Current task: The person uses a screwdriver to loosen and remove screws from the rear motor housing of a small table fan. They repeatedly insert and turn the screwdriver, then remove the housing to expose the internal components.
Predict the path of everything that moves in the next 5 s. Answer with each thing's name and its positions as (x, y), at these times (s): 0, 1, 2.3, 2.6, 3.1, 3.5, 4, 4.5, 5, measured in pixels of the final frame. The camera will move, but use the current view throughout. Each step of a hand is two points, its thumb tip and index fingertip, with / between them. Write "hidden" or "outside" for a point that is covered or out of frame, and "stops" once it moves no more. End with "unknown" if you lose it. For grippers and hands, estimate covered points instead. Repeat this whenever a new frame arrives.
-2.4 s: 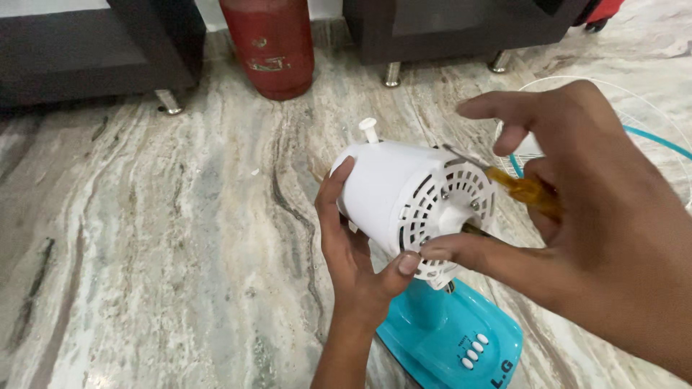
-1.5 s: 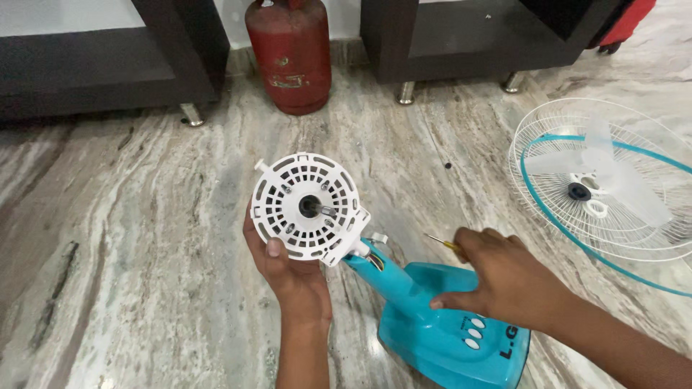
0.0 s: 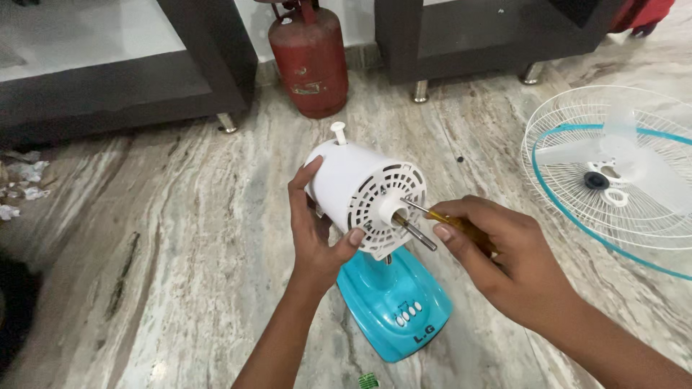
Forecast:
left hand: (365, 228)/(317, 158) (375, 129)/(356, 133) (371, 136)/(363, 144) stops
right hand: (444, 236)/(438, 219) (438, 229)/(428, 204) (461, 240)/(445, 213) (450, 242)/(456, 214) (446, 234)/(459, 227) (450, 241)/(447, 219) (451, 221)/(452, 222) (449, 232)/(458, 226) (454, 234)/(448, 210)

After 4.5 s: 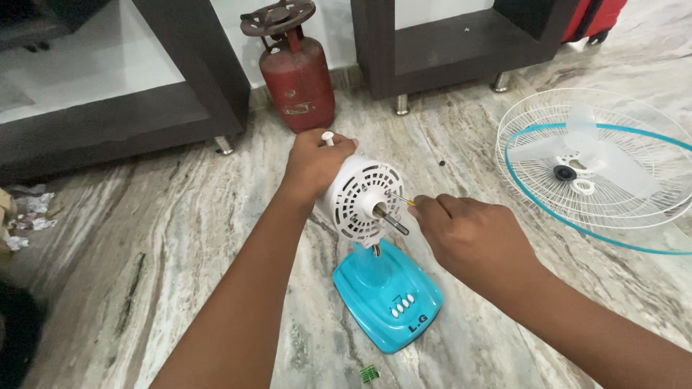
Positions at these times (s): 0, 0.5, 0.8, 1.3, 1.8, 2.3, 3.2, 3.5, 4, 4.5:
left hand: (352, 144)/(348, 152) (350, 146)/(346, 151) (350, 147)/(346, 151) (350, 145)/(346, 150) (349, 146)/(344, 151) (350, 145)/(340, 137) (349, 148)/(330, 134) stops
right hand: (419, 217)/(426, 212) (423, 219)/(416, 200) (423, 218)/(415, 197) (421, 216)/(413, 198) (417, 218)/(422, 191) (419, 212)/(432, 207) (421, 219)/(421, 204) (417, 217)/(419, 202) (408, 209)/(412, 221) (436, 220)/(415, 197)

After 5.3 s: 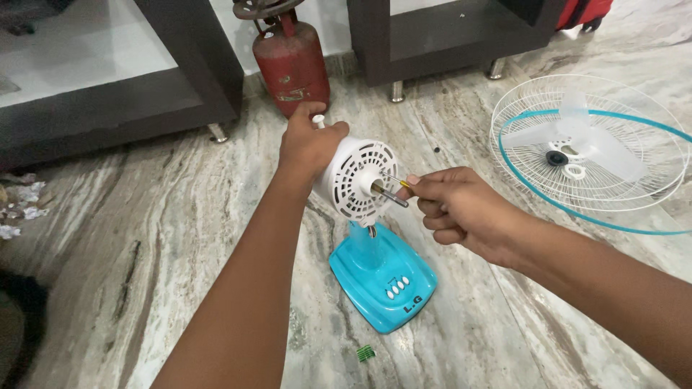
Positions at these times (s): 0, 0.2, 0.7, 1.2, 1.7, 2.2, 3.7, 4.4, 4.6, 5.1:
yellow-handled screwdriver: (411, 187) (416, 188) (411, 186) (408, 187) (382, 234) (376, 218) (381, 219) (383, 215) stops
left hand: (343, 128)/(320, 108) (344, 127)/(319, 108) (343, 129)/(320, 106) (342, 128)/(316, 106) (342, 127)/(316, 107) (342, 126)/(316, 108) (344, 127)/(316, 108) (341, 128)/(313, 107) (338, 129)/(313, 109) (307, 136)/(309, 120)
right hand: (412, 186)/(398, 203) (414, 203)/(408, 188) (407, 196)/(404, 182) (412, 188)/(403, 204) (399, 257)/(386, 233) (386, 242)/(378, 214) (386, 236)/(380, 212) (394, 233)/(385, 209) (395, 235)/(383, 210) (391, 238)/(384, 207)

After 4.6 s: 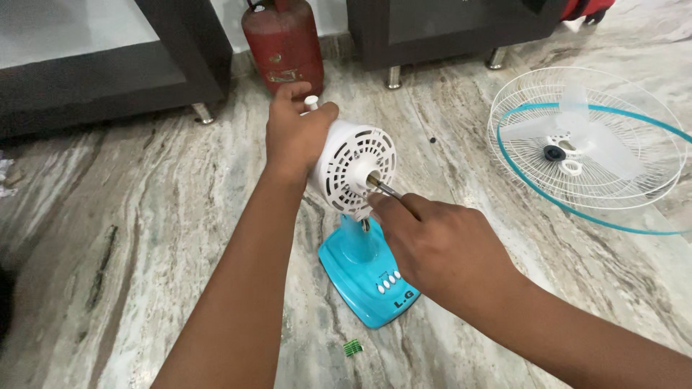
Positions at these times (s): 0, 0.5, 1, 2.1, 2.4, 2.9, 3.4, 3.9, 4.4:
yellow-handled screwdriver: (377, 203) (380, 203) (404, 219) (404, 209) stops
left hand: (331, 110)/(304, 87) (296, 115)/(299, 98) (376, 243)/(277, 176) (374, 229)/(338, 202) stops
right hand: (390, 228)/(378, 200) (386, 231)/(379, 197) (404, 234)/(398, 211) (405, 223)/(401, 203) (405, 222)/(403, 204) (405, 222)/(403, 204) (406, 209)/(402, 217) (407, 227)/(404, 209) (403, 210)/(394, 215)

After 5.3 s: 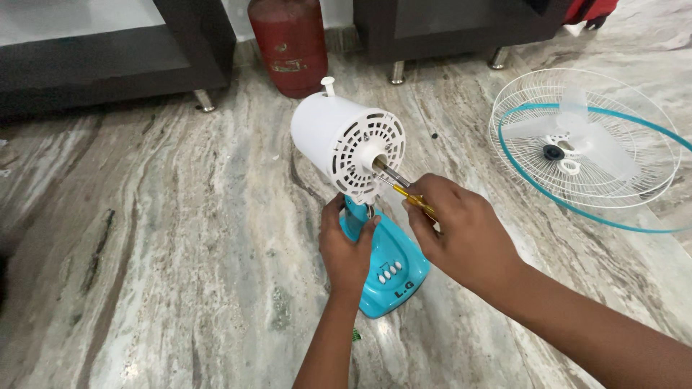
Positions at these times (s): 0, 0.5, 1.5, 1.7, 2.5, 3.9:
left hand: (376, 218)/(345, 194) (376, 219)/(346, 192) (373, 220)/(342, 191) (335, 218)/(311, 173) (360, 89)/(350, 93) (355, 92)/(341, 98)

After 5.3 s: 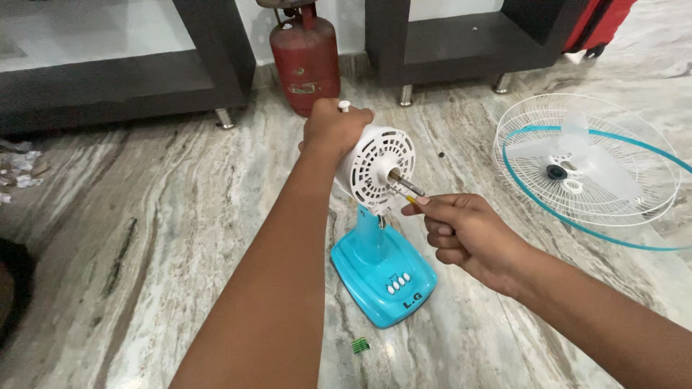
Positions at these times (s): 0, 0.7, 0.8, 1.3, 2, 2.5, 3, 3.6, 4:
left hand: (369, 115)/(356, 121) (357, 99)/(358, 119) stops
right hand: (422, 205)/(408, 216) (417, 206)/(413, 204) (422, 202)/(406, 213) (430, 218)/(418, 203) (417, 216)/(417, 199) (414, 217)/(410, 198) (416, 199)/(400, 215) (421, 217)/(418, 202) (411, 203)/(399, 216)

